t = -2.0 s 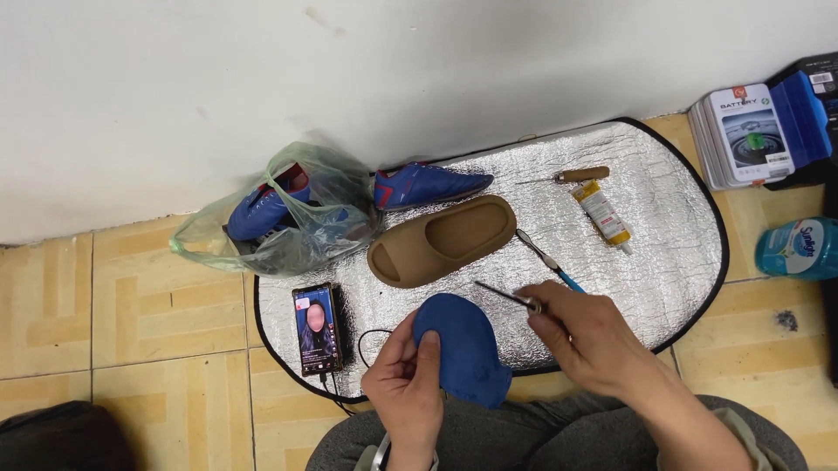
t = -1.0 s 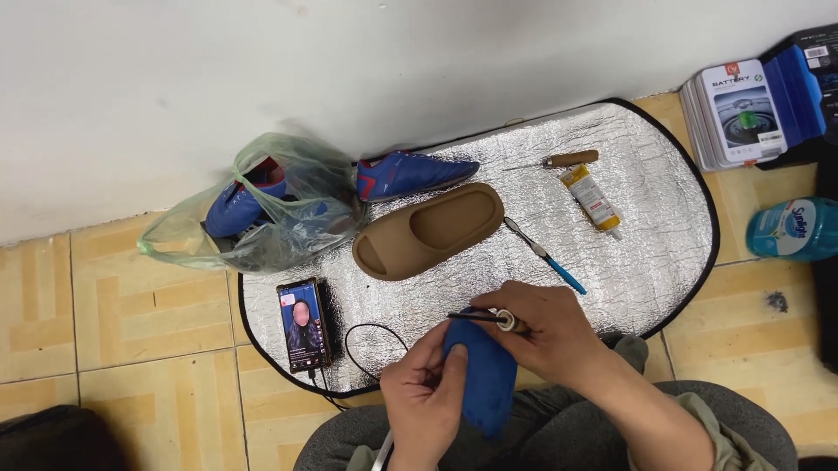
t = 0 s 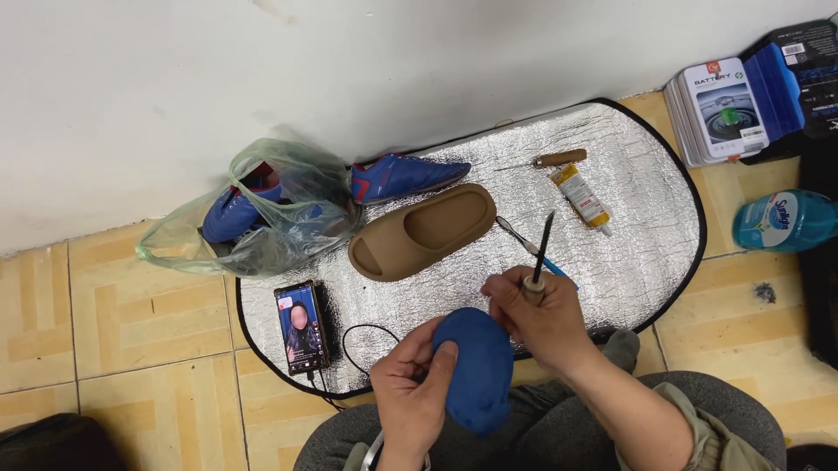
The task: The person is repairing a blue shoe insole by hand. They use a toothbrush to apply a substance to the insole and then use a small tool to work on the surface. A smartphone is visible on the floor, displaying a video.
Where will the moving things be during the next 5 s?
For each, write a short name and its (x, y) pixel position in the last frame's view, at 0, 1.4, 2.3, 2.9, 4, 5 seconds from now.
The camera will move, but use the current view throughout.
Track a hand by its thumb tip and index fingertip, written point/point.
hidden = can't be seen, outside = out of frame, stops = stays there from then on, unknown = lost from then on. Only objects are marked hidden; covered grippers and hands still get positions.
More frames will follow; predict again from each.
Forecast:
blue shoe insole: (474, 368) (452, 370) stops
metal hand tool with wooden handle: (537, 267) (488, 334) (471, 331) (465, 344) (465, 335) (464, 335)
left hand: (452, 348)/(450, 320) (442, 347)/(451, 338) (439, 346)/(442, 336) (443, 346)/(446, 339) (447, 349)/(449, 340) (449, 350)/(445, 333)
right hand: (492, 288)/(487, 300) (505, 343)/(488, 330) (486, 356)/(479, 331) (486, 371)/(479, 338) (480, 356)/(474, 336) (482, 359)/(470, 339)

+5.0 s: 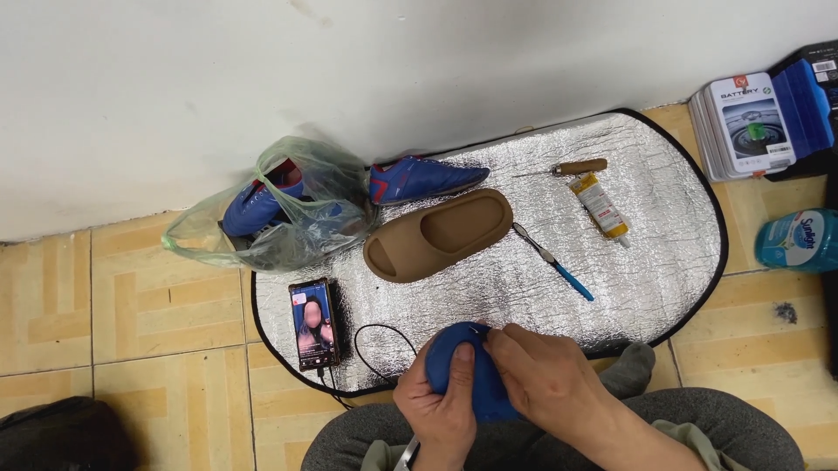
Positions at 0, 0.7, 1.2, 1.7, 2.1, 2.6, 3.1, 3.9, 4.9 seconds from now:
right hand: (498, 360)/(488, 340) (496, 356)/(487, 341) (494, 343)/(490, 336) (495, 345)/(491, 338) (496, 349)/(490, 339) (495, 359)/(485, 343) (495, 350)/(489, 341) stops

